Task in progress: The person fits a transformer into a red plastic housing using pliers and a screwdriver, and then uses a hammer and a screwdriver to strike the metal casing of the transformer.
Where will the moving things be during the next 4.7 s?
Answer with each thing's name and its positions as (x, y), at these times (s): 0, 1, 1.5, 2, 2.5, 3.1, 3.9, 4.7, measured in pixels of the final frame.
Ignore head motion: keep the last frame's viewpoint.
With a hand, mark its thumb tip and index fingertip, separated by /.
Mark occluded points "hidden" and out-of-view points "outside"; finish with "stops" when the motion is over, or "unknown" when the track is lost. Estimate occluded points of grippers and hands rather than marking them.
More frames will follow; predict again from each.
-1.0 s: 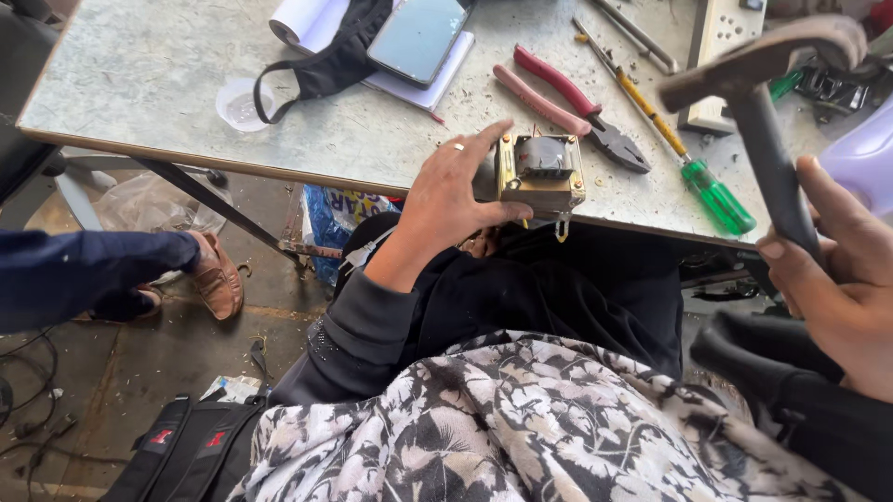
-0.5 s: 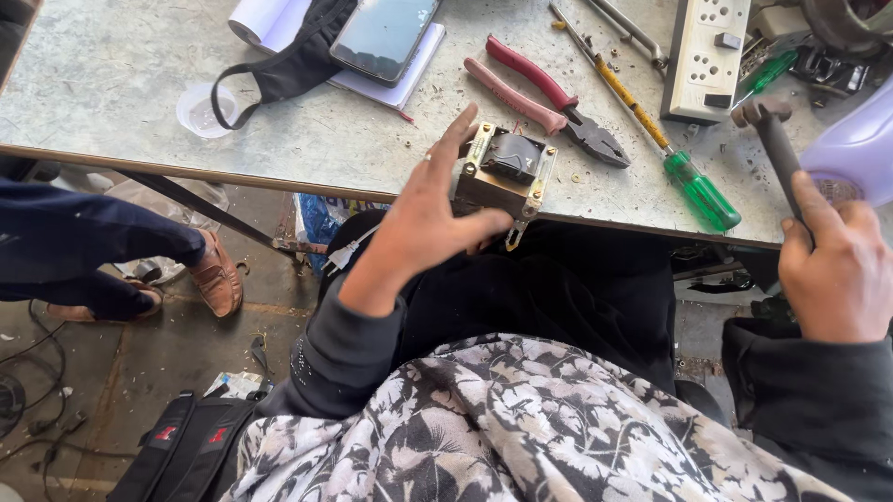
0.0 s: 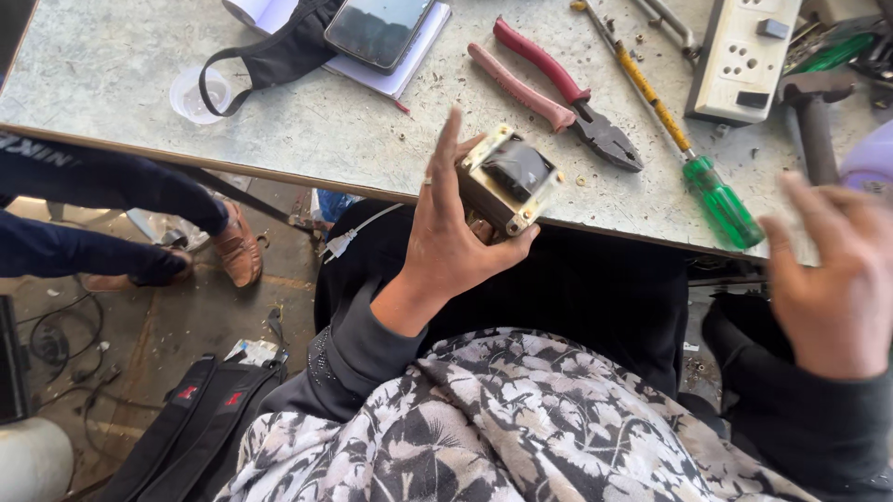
small metal transformer: (508, 180) (519, 197) (522, 191) (521, 190) (524, 195) (519, 182) (507, 175) (528, 193)
green-handled screwdriver with yellow shaft: (675, 132) (709, 138) (731, 129) (695, 124) (693, 131) (690, 136) (782, 140) (806, 141)
left hand: (535, 228)/(452, 114) (534, 252)/(484, 154) (544, 247)/(487, 154) (545, 245)/(487, 149) (536, 249)/(486, 134) (483, 221)/(502, 119) (490, 229)/(509, 134) (537, 235)/(513, 150)
right hand: (759, 226)/(784, 184) (763, 215)/(801, 174) (777, 206)/(824, 183) (737, 211)/(758, 181) (720, 209)/(745, 180) (710, 210)/(736, 181) (860, 219)/(870, 202) (788, 258)/(822, 247)

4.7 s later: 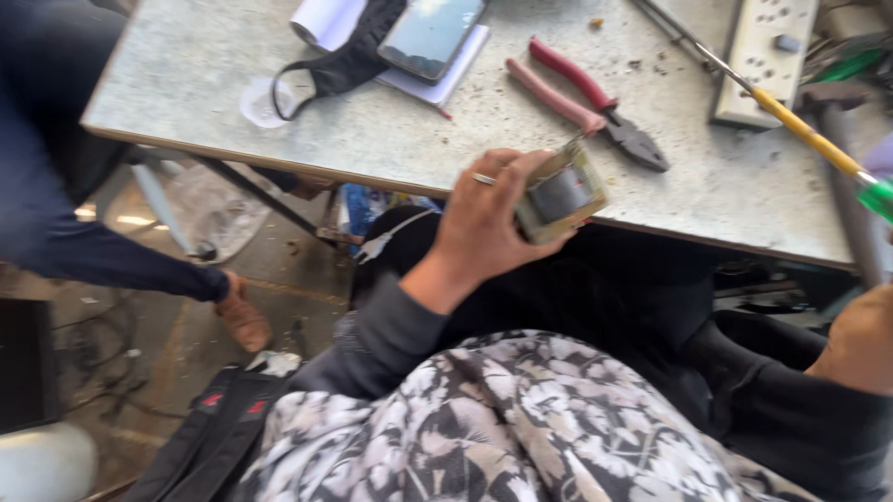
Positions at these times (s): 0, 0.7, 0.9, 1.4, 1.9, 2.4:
small metal transformer: (560, 195) (567, 185) (565, 187) (550, 186) (561, 193) (559, 177)
green-handled screwdriver with yellow shaft: (823, 145) (707, 137) (707, 137) (707, 137) (707, 137) (733, 133)
left hand: (567, 236)/(547, 154) (568, 247)/(546, 142) (559, 250)/(534, 145) (567, 240)/(507, 159) (579, 242)/(525, 151) (580, 229)/(522, 127)
right hand: (813, 259)/(846, 248) (639, 258)/(683, 206) (572, 256)/(601, 200) (605, 209)/(598, 166) (632, 208)/(634, 163) (770, 211)/(787, 181)

